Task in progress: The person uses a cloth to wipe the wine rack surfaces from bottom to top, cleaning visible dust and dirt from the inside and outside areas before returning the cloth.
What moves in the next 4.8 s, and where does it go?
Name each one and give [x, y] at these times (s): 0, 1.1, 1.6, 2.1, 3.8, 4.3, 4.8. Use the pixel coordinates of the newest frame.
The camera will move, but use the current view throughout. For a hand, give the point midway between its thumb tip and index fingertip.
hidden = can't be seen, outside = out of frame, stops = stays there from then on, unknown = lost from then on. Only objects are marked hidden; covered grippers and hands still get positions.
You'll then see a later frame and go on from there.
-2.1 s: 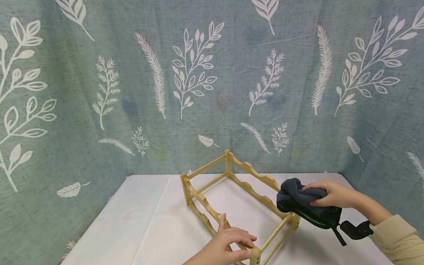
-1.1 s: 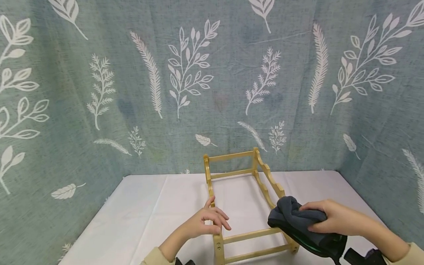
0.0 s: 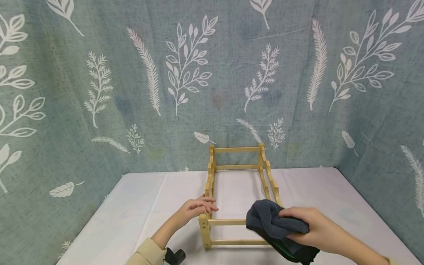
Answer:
dark gray cloth: [272, 221] [222, 251] [247, 252] [274, 252] [285, 253] [295, 232] [288, 251]
right hand: [270, 228] [221, 258] unknown

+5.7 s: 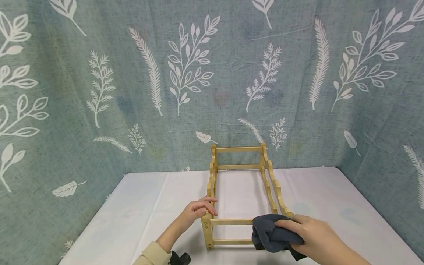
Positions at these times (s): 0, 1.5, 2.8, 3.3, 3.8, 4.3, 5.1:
dark gray cloth: [273, 232] [282, 229] [256, 230] [274, 232] [237, 235] [216, 247] [254, 230]
right hand: [273, 234] [282, 232] [256, 231] [272, 230] [235, 234] [212, 247] [252, 232]

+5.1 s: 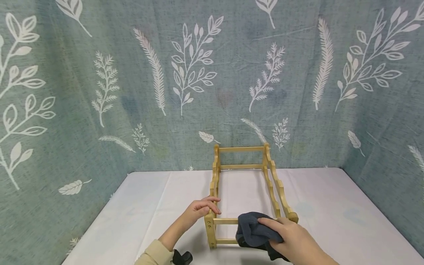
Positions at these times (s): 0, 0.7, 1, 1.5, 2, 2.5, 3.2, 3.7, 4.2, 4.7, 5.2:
dark gray cloth: [256, 230] [287, 219] [276, 181] [248, 159] [231, 174] [227, 177] [259, 173] [227, 178] [231, 177] [228, 181] [229, 181]
left hand: [207, 208] [208, 208] [206, 209] [206, 215] [207, 223] [206, 231] stops
right hand: [255, 231] [289, 221] [276, 180] [245, 160] [228, 175] [222, 179] [253, 181] [222, 176] [227, 177] [220, 189] [221, 188]

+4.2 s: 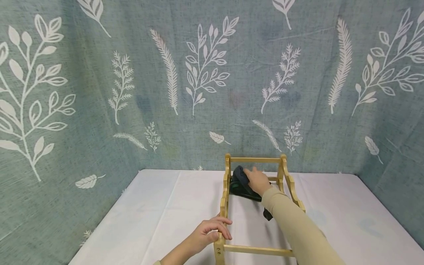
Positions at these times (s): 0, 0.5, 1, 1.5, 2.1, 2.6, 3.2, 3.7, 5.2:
dark gray cloth: [241, 179] [238, 183] [239, 183] [241, 183] [245, 183] [244, 183] [245, 183] [252, 183] [252, 184]
right hand: [237, 178] [229, 190] [231, 189] [238, 190] [244, 194] [242, 190] [242, 193] [249, 185] [248, 190]

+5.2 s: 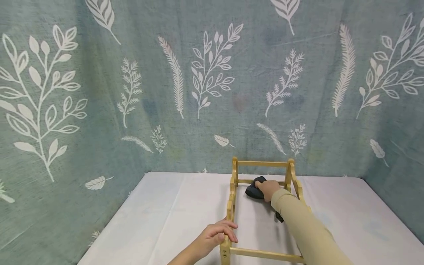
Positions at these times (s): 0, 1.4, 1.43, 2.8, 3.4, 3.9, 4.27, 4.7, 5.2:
dark gray cloth: [256, 186] [273, 157] [273, 156] [266, 155] [278, 153] [297, 143] [292, 162] [293, 163] [288, 165]
right hand: [253, 192] [269, 160] [269, 160] [262, 160] [274, 154] [294, 149] [290, 165] [289, 166] [286, 173]

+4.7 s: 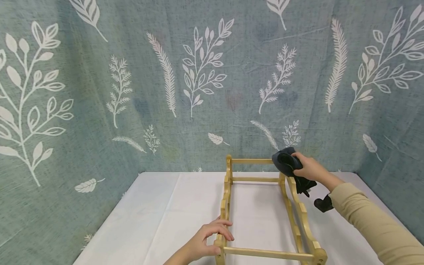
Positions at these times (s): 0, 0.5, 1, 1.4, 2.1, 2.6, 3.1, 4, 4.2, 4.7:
wooden wine rack: [261, 213] [260, 211] [252, 209] [251, 207] [253, 207] [257, 202] [263, 193] [267, 190] stops
dark gray cloth: [286, 160] [282, 163] [286, 171] [290, 178] [300, 159] [305, 166] [314, 179] [315, 177] [314, 176] [252, 232]
left hand: [218, 240] [213, 232] [192, 207] [188, 190] [235, 240] [225, 232] [210, 203] [210, 197] stops
right hand: [283, 163] [279, 171] [284, 178] [287, 188] [297, 168] [302, 177] [313, 191] [313, 190] [312, 189] [252, 235]

